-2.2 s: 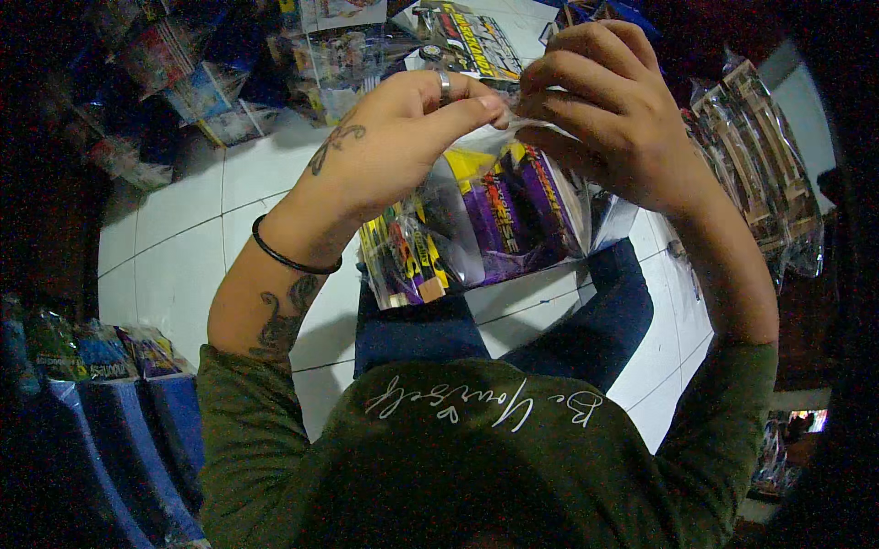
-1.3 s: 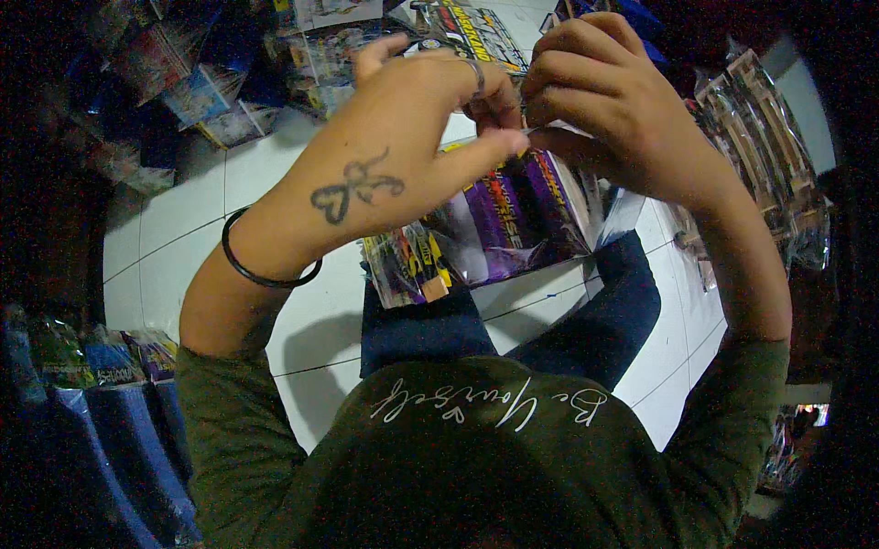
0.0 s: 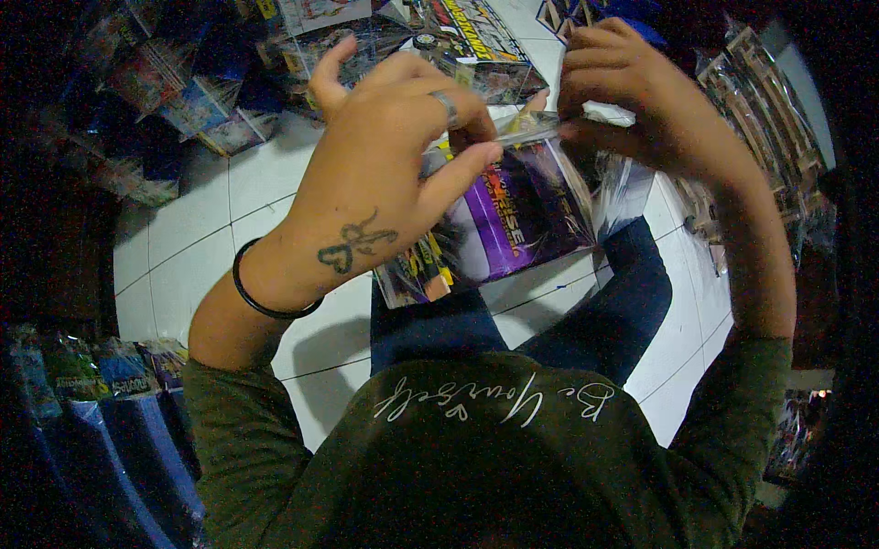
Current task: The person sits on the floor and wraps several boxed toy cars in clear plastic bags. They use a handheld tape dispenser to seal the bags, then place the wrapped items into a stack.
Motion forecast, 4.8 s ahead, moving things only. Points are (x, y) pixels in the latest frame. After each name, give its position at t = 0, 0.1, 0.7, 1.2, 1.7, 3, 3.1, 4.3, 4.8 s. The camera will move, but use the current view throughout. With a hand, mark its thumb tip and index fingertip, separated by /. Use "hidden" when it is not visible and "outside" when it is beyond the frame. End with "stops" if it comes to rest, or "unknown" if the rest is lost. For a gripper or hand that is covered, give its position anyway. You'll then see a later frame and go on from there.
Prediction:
left hand: (473, 164)/(466, 146) (474, 157)/(463, 144) (482, 160)/(474, 138) (477, 174)/(474, 160) (410, 198)/(394, 181) (432, 194)/(413, 174) (433, 188)/(412, 166) (484, 185)/(475, 175) (471, 194)/(463, 165)
right hand: (571, 143)/(575, 119) (585, 131)/(585, 104) (531, 152)/(527, 127) (572, 151)/(573, 130) (536, 156)/(535, 140) (539, 167)/(531, 150) (540, 167)/(532, 151) (575, 160)/(569, 133) (540, 174)/(532, 158)

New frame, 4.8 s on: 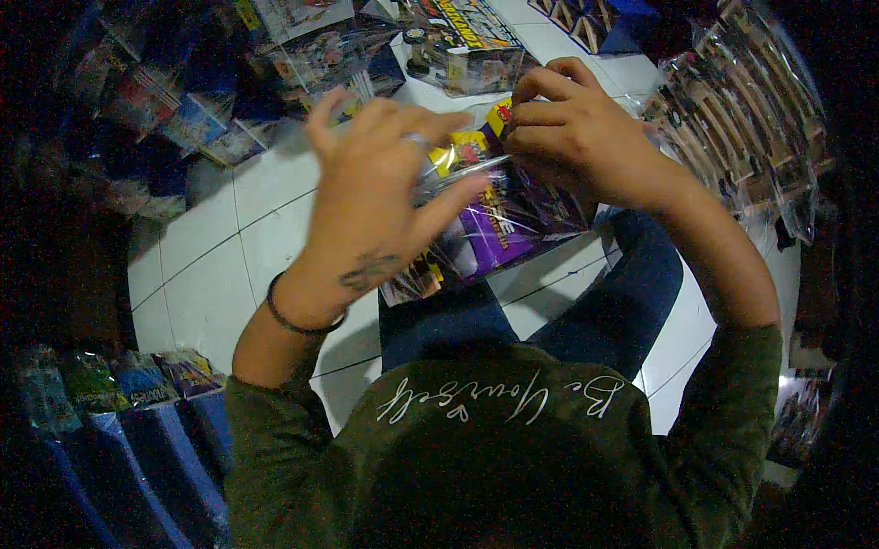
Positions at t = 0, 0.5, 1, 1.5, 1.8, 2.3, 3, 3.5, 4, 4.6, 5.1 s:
purple and yellow toy truck in clear plastic bag: (494, 214) (492, 212) (500, 201) (474, 184) (472, 188) (505, 166) (505, 204) (499, 209) (492, 218) (506, 222) (497, 217)
green and orange tape dispenser: hidden hidden (653, 323) (653, 323) (653, 323) (653, 323) (646, 303) (649, 300) (554, 173) (429, 190) (597, 363)
left hand: (457, 184)/(445, 155) (486, 160)/(481, 153) (471, 193)/(463, 184) (429, 221)/(426, 212) (423, 231)/(416, 214) (433, 201)/(428, 191) (494, 293)/(487, 222) (523, 297)/(517, 225) (520, 294)/(518, 227) (519, 285)/(515, 220) (505, 287)/(498, 227)
right hand: (531, 158)/(520, 141) (536, 172)/(512, 150) (595, 122)/(600, 101) (498, 231)/(462, 192) (474, 249)/(460, 217) (472, 253)/(446, 218) (637, 303)/(665, 309) (652, 305)/(669, 293) (619, 147)/(611, 77) (449, 173)/(439, 120) (601, 400)/(608, 359)

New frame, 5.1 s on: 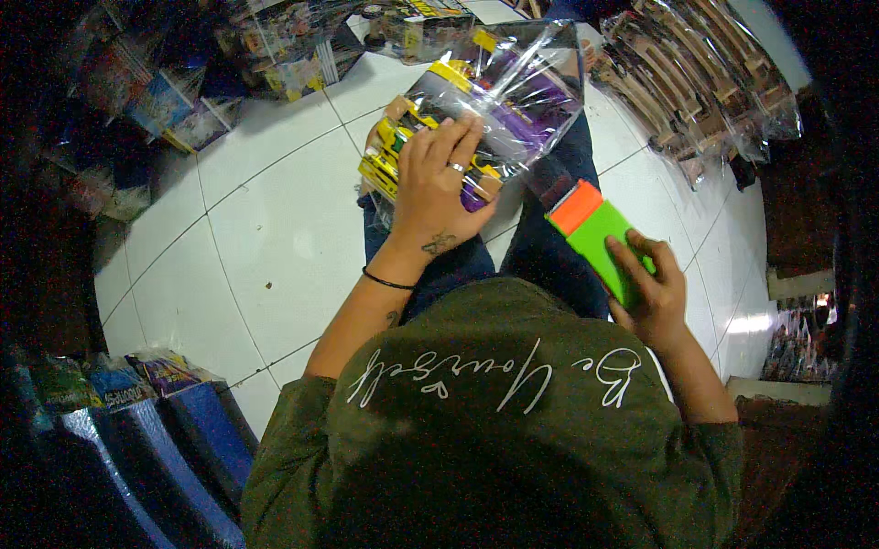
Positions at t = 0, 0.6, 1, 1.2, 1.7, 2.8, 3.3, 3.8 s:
purple and yellow toy truck in clear plastic bag: (474, 124) (476, 116) (488, 91) (464, 101) (490, 122) (605, 110) outside outside
green and orange tape dispenser: (597, 236) (607, 198) (622, 232) stops
left hand: (489, 194)/(478, 128) (479, 209)/(502, 175) (462, 196)/(382, 131) (377, 194)/(319, 145) (260, 142)/(273, 135) (550, 95)/(523, 75) outside outside
right hand: (608, 291)/(607, 230) (619, 229)/(627, 200) (616, 176)/(642, 173) (598, 103)/(582, 108) (643, 120)/(585, 118) (659, 208)/(630, 193) (568, 3)/outside (518, 19)/(508, 25)

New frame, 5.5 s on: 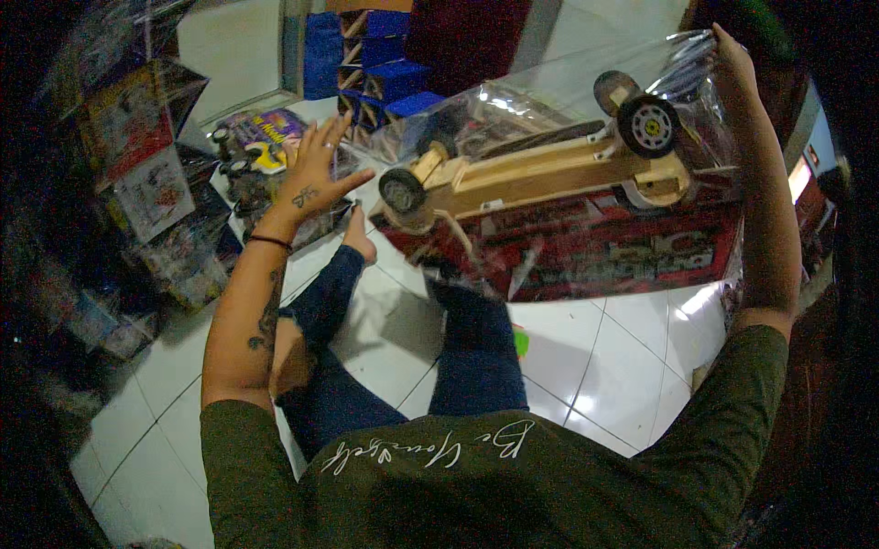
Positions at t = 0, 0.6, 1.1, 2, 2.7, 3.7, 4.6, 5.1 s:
green and orange tape dispenser: (521, 340) (521, 340) (521, 340) (521, 340) (521, 340) (521, 340) (611, 228) (424, 133)
red wooden toy truck in clear plastic bag: (563, 199) (452, 246) (472, 263) (317, 261) (416, 243) (356, 223) (416, 238) (427, 245)
left hand: (369, 178)/(344, 125) (253, 310)/(243, 311) (433, 212)/(431, 169) (161, 241)/(188, 225) (276, 264)/(300, 217) (527, 264)/(471, 192) (493, 279)/(461, 233) (508, 286)/(476, 248)
right hand: (702, 19)/(698, 25) (593, 26)/(594, 51) (287, 147)/(328, 145) (430, 227)/(429, 219) (534, 104)/(522, 26) (482, 215)/(459, 194) (622, 238)/(621, 232) (532, 158)/(512, 128)

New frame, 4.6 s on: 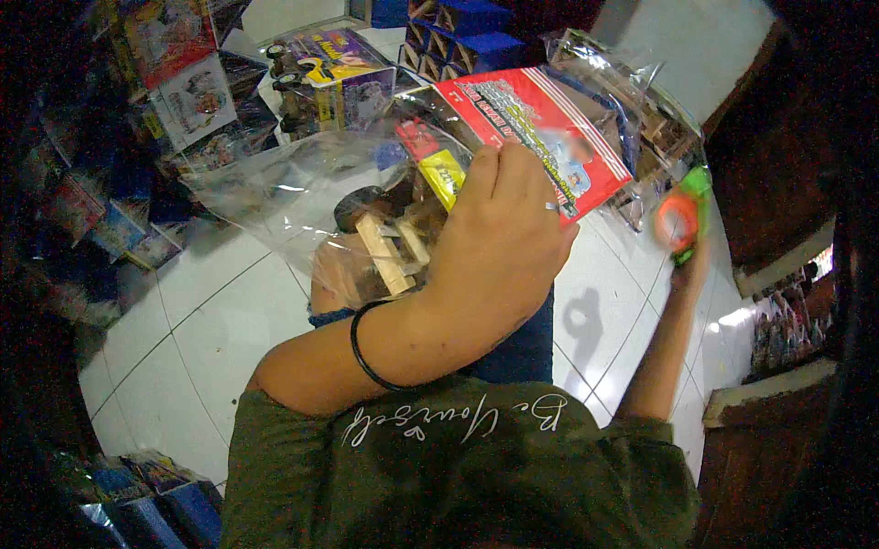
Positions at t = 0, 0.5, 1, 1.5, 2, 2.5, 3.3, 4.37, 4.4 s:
green and orange tape dispenser: (681, 215) (513, 37) (658, 225) (527, 345) (570, 319) (600, 326) hidden hidden hidden
red wooden toy truck in clear plastic bag: (474, 172) (478, 182) (462, 184) (444, 172) (469, 173) (469, 174) (478, 189) (466, 244) (467, 247)
left hand: (555, 235)/(529, 172) (570, 247)/(543, 194) (564, 239)/(536, 196) (506, 218)/(546, 173) (462, 74)/(438, 64) (292, 183)/(301, 134) outside (490, 228)/(482, 216) (487, 230)/(478, 222)
right hand: (688, 229)/(687, 223) (623, 107)/(603, 69) (694, 233)/(679, 157) (554, 353)/(545, 319) (581, 315)/(584, 316) (437, 276)/(520, 212) (605, 270)/(608, 261) (517, 220)/(513, 208) (515, 223)/(511, 210)

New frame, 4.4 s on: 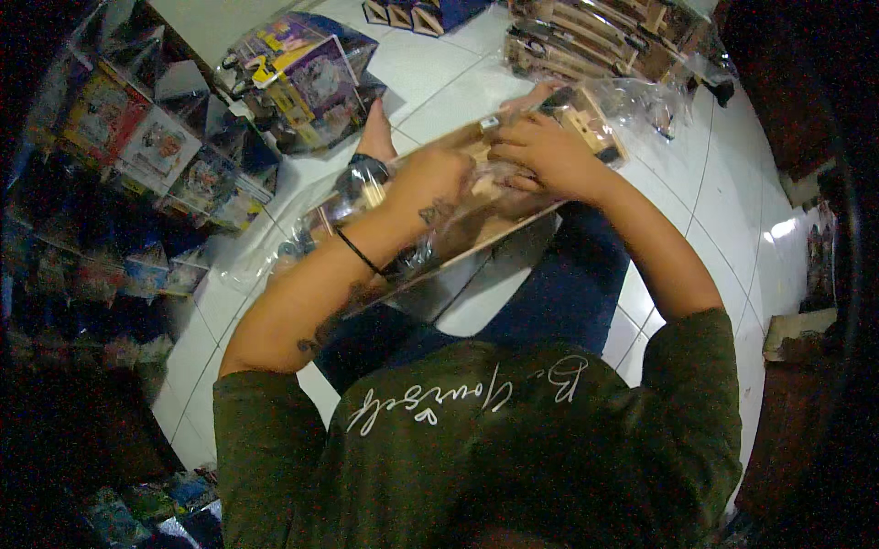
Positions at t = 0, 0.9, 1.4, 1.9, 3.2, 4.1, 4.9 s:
green and orange tape dispenser: hidden (638, 249) (466, 98) (499, 139) (469, 120) (616, 239) (626, 271)
red wooden toy truck in clear plastic bag: (453, 203) (468, 190) (463, 197) (455, 196) (452, 199) (462, 187) (450, 158)
left hand: (472, 178)/(461, 171) (480, 170)/(460, 177) (477, 170)/(473, 171) (486, 159)/(475, 158) (494, 163)/(483, 165) (470, 158)/(456, 161) (441, 132)/(439, 124)
right hand: (501, 163)/(494, 149) (630, 249)/(630, 258) (495, 76)/(490, 56) (532, 119)/(535, 94) (489, 98)/(494, 77) (629, 267)/(639, 236) (487, 165)/(531, 143)

